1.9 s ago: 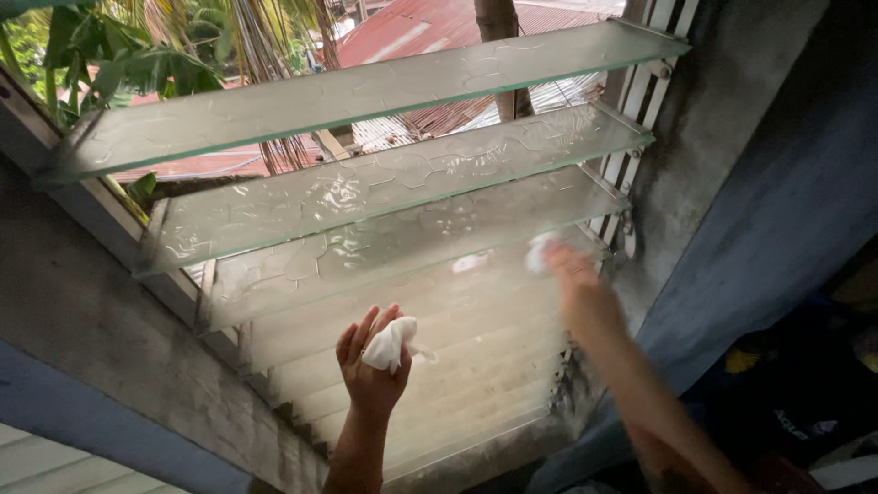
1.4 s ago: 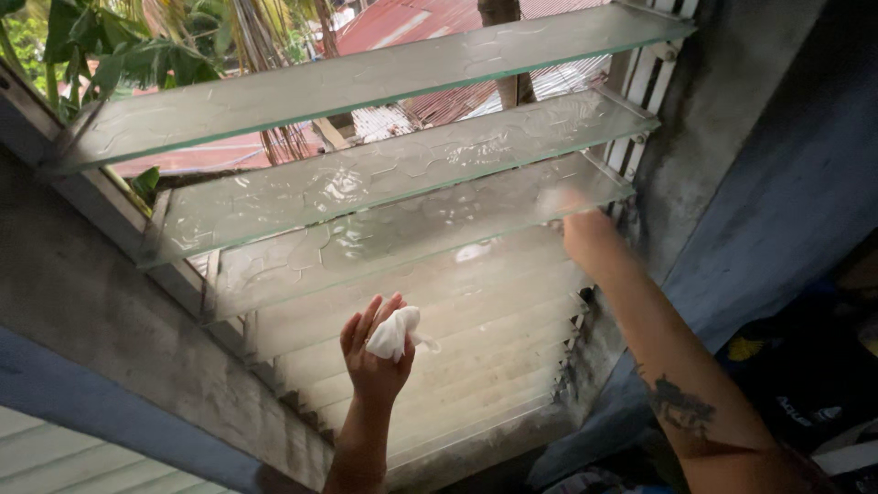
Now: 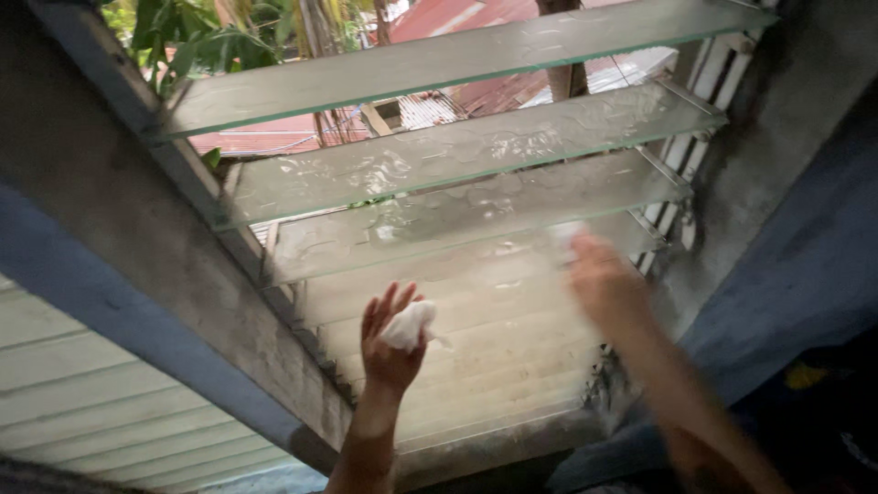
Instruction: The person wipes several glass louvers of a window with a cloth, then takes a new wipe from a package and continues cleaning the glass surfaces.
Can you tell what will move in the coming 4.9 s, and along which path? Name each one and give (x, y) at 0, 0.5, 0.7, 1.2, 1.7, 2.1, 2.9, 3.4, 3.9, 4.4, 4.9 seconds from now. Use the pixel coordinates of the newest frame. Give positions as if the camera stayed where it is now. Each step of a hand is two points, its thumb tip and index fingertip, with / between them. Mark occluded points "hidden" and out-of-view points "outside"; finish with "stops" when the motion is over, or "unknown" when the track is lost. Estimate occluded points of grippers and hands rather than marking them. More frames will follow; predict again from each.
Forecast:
large crumpled white wipe: (409, 325) (349, 327) (350, 328) (352, 326) (352, 324) (353, 325) (318, 342) (313, 352) (317, 352) (309, 355) (304, 357)
small wadded white wipe: (565, 240) (454, 257) (592, 217) (405, 265) (559, 221) (542, 242) (457, 235) (316, 274) (366, 255) (297, 283) (290, 291)
left hand: (421, 321)/(422, 297) (359, 325)/(355, 303) (359, 326)/(355, 307) (365, 320)/(357, 305) (363, 319)/(358, 300) (365, 320)/(359, 301) (336, 338)/(325, 309) (327, 340)/(314, 313) (329, 342)/(314, 316) (329, 344)/(303, 316) (324, 349)/(300, 319)
right hand: (579, 269)/(572, 242) (484, 280)/(475, 263) (576, 235)/(576, 231) (419, 292)/(415, 275) (554, 247)/(557, 230) (549, 262)/(552, 259) (459, 276)/(457, 257) (328, 308)/(327, 293) (372, 264)/(367, 265) (314, 299)/(304, 301) (311, 317)/(289, 306)

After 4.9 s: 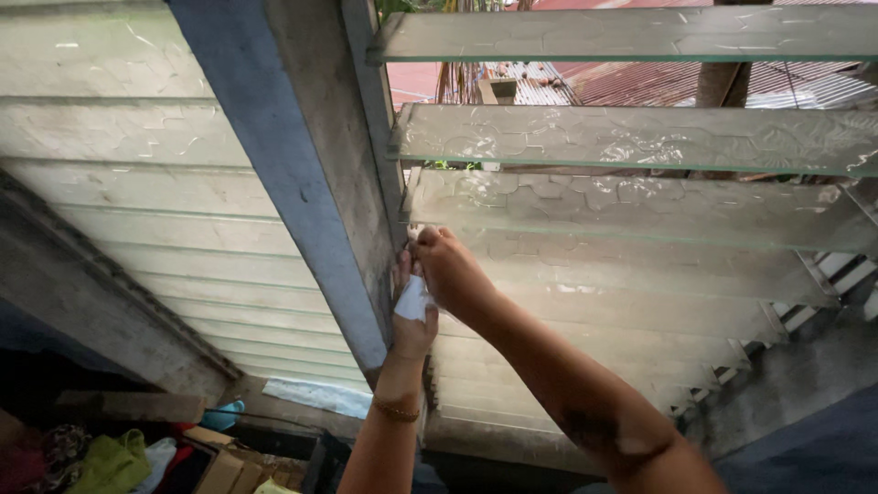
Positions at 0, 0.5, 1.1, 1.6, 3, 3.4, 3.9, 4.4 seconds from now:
large crumpled white wipe: (413, 298) (414, 299) (410, 300) (416, 299) (408, 303) (419, 297) (430, 297) (504, 308)
small wadded white wipe: (416, 235) (540, 238) (628, 246) (715, 255) hidden (665, 240) (612, 278) (756, 311)
left hand: (433, 296)/(418, 262) (425, 297)/(416, 266) (425, 298)/(415, 262) (429, 297)/(414, 262) (421, 297)/(412, 263) (428, 295)/(417, 259) (438, 300)/(419, 262) (521, 314)/(522, 281)
right hand: (428, 263)/(411, 248) (544, 258)/(531, 254) (415, 263)/(411, 251) (683, 282)/(688, 260) (422, 256)/(414, 264) (651, 264)/(650, 249) (626, 289)/(622, 272) (785, 300)/(784, 285)

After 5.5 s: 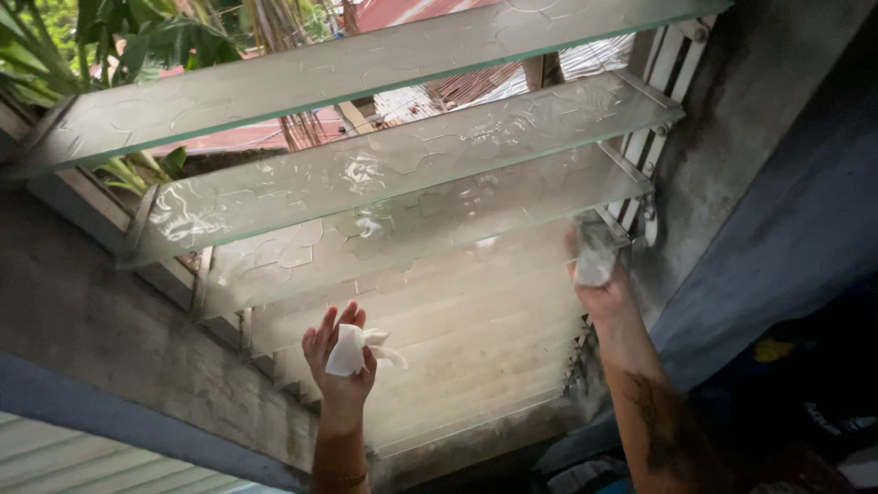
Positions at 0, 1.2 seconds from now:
small wadded white wipe: (593, 255) (559, 221)
right hand: (611, 238)/(601, 226) (553, 233)/(571, 224)

